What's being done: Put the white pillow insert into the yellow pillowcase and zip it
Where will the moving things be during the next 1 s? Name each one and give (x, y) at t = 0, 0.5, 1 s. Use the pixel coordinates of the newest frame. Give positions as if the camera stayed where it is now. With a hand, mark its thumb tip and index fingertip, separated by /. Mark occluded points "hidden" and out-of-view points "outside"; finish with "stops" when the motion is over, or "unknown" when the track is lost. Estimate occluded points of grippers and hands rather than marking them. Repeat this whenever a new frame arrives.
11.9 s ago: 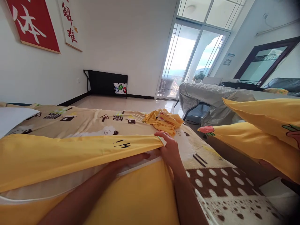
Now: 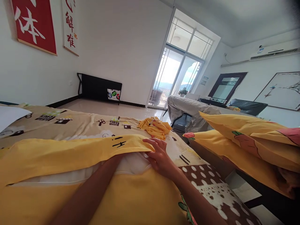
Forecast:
right hand: (148, 155)/(147, 159) (152, 148)/(152, 150) (155, 148)/(153, 149)

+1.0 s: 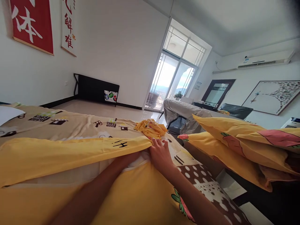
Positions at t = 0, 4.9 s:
right hand: (151, 148)/(149, 149) (146, 144)/(144, 145)

